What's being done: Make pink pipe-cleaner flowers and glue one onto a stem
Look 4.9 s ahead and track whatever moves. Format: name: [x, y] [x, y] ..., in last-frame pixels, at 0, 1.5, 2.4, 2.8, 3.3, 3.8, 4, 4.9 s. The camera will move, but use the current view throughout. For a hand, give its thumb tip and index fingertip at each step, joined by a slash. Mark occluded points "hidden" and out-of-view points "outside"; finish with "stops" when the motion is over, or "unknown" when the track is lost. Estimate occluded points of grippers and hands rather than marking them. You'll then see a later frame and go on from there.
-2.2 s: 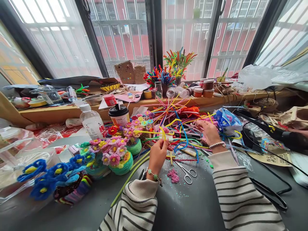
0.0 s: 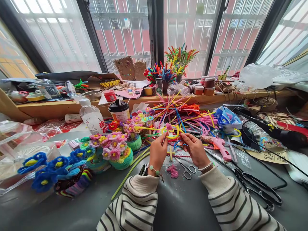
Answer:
yellow pipe cleaner: [169, 135] [173, 133] [177, 130] [177, 130] [177, 131] [181, 131] stops
left hand: [168, 138]/[170, 132] [175, 138]/[172, 144] [172, 135]/[172, 139] [174, 138]/[174, 139] [177, 139]/[177, 141] [180, 141]/[179, 145] stops
right hand: [183, 135]/[180, 135] [181, 144]/[180, 142] [185, 139]/[183, 140] [185, 140]/[184, 138] [185, 139]/[183, 139] [187, 138]/[184, 143] [188, 137]/[183, 140] [183, 144]/[179, 140]

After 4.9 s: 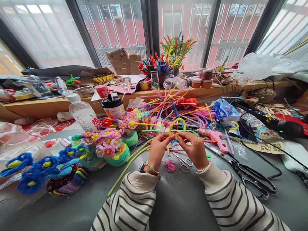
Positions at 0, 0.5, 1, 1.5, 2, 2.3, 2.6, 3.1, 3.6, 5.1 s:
yellow pipe cleaner: [176, 124] [175, 125] [174, 124] [176, 125] [177, 127] [177, 127] [176, 125] [174, 125] [175, 125] [169, 123]
large black-handled scissors: [238, 166] [238, 166] [238, 166] [238, 166] [238, 166] [238, 166] [238, 166] [238, 166] [238, 166] [243, 178]
left hand: [175, 137]/[174, 138] [173, 135]/[172, 136] [171, 133]/[171, 136] [173, 135]/[173, 135] [173, 134]/[173, 134] [172, 134]/[173, 134] [171, 134]/[171, 135] [170, 133]/[170, 134] [172, 134]/[172, 135] [167, 131]/[167, 132]
right hand: [179, 138]/[175, 135] [178, 141]/[174, 137] [181, 138]/[175, 133] [179, 140]/[174, 136] [178, 142]/[173, 140] [178, 142]/[173, 140] [178, 142]/[172, 139] [178, 141]/[174, 135] [179, 140]/[174, 138] [249, 183]/[251, 193]

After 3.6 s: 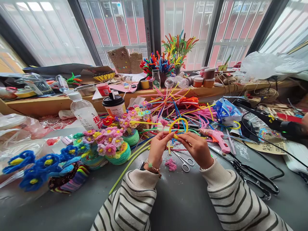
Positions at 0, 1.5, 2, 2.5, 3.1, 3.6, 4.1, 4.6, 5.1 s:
yellow pipe cleaner: [177, 124] [171, 122] [171, 121] [172, 121] [172, 123] stops
large black-handled scissors: [239, 166] [246, 178] [238, 172] [209, 175] [202, 176] [200, 174] [196, 172] stops
left hand: [174, 133]/[173, 135] [169, 130]/[168, 131] [167, 128]/[167, 132] [168, 129]/[168, 133] [168, 129]/[169, 133] [169, 129]/[169, 134] [169, 130]/[169, 135] [169, 130]/[170, 135] [173, 132]/[172, 135]
right hand: [181, 139]/[176, 137] [251, 183]/[252, 193] [241, 185]/[228, 176] [219, 194]/[204, 188] [213, 195]/[199, 190] [210, 191]/[200, 191] [205, 185]/[196, 190] [205, 186]/[198, 191] [200, 180]/[199, 190]

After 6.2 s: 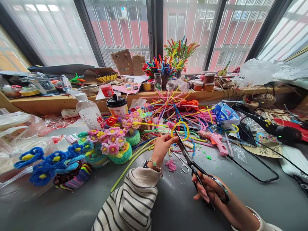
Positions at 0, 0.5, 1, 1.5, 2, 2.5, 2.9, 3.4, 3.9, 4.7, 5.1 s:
yellow pipe cleaner: [178, 127] [178, 127] [172, 124] [164, 121] [162, 119] [165, 121] [161, 118] [162, 121] [164, 124] stops
large black-handled scissors: [192, 165] [190, 164] [195, 166] [244, 179] [249, 179] stops
pink pipe-cleaner flower: [170, 124] [170, 124] [170, 124] [170, 124] [170, 124] [170, 124] [170, 124] [170, 124] [162, 120] [182, 129] [179, 128]
left hand: [178, 138]/[178, 141] [177, 137]/[177, 140] [172, 132]/[172, 135] [162, 126]/[162, 129] [163, 126]/[165, 128] [164, 126]/[165, 128] [164, 126]/[164, 121] [165, 127]/[160, 122] [163, 126]/[160, 129] [180, 135]/[179, 138] [177, 135]/[176, 137]
right hand: [203, 175]/[195, 183] [197, 172]/[196, 184] [199, 173]/[202, 186] [254, 200]/[250, 192] [194, 145]/[192, 148] [186, 149]/[185, 150] [186, 140]/[186, 142] [181, 139]/[182, 140] [181, 140]/[181, 141] [181, 138]/[180, 139] [182, 137]/[181, 138]

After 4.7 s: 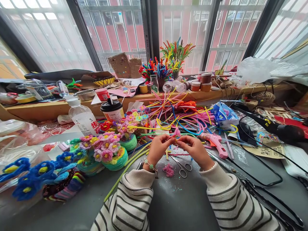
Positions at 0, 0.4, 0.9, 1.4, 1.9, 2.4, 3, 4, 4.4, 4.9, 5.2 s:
pink pipe-cleaner flower: [176, 133] [173, 132] [178, 134] [179, 132] [179, 130] [178, 130] [182, 135] [182, 141] [182, 138] [172, 135] [170, 137]
small yellow pipe-cleaner ball: [176, 139] [176, 141] [175, 139] hidden hidden hidden hidden hidden [180, 139] [182, 152] [183, 160]
left hand: [176, 138]/[176, 142] [173, 139]/[172, 140] [177, 143]/[177, 138] [177, 142]/[176, 141] [176, 141]/[175, 142] [176, 140]/[176, 142] [172, 136]/[175, 140] [175, 139]/[178, 138] [175, 139]/[178, 136] [169, 136]/[171, 134] [168, 135]/[169, 134]
right hand: [177, 142]/[176, 143] [179, 141]/[178, 141] [179, 142]/[177, 142] [179, 143]/[177, 144] [178, 140]/[175, 145] [178, 140]/[176, 144] [187, 135]/[186, 138] [182, 139]/[181, 142] [186, 136]/[179, 138] [183, 147]/[184, 149] [193, 150]/[189, 151]

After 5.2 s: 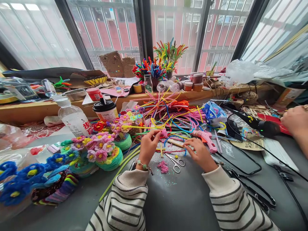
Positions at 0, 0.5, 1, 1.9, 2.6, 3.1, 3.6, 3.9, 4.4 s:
pink pipe-cleaner flower: [163, 134] [163, 134] [163, 134] [164, 134] [156, 128] [153, 123] [184, 118] [179, 117] [184, 124]
pink hot glue gun: [206, 137] [206, 137] [206, 137] [207, 137] [211, 130] [214, 129] [217, 128] [221, 128] [240, 121]
left hand: [162, 134]/[163, 132] [162, 133]/[163, 133] [162, 134]/[163, 133] [162, 133]/[164, 133] [155, 130]/[161, 132] [164, 131]/[156, 137] [188, 127]/[181, 127] [181, 126]/[176, 126] [193, 130]/[184, 129]
right hand: [185, 147]/[182, 148] [216, 150]/[212, 145] [216, 147]/[212, 146] [213, 141]/[211, 139] [216, 137]/[213, 131] [216, 136]/[214, 130] [216, 136]/[213, 129] [219, 135]/[215, 128] [228, 130]/[228, 129]

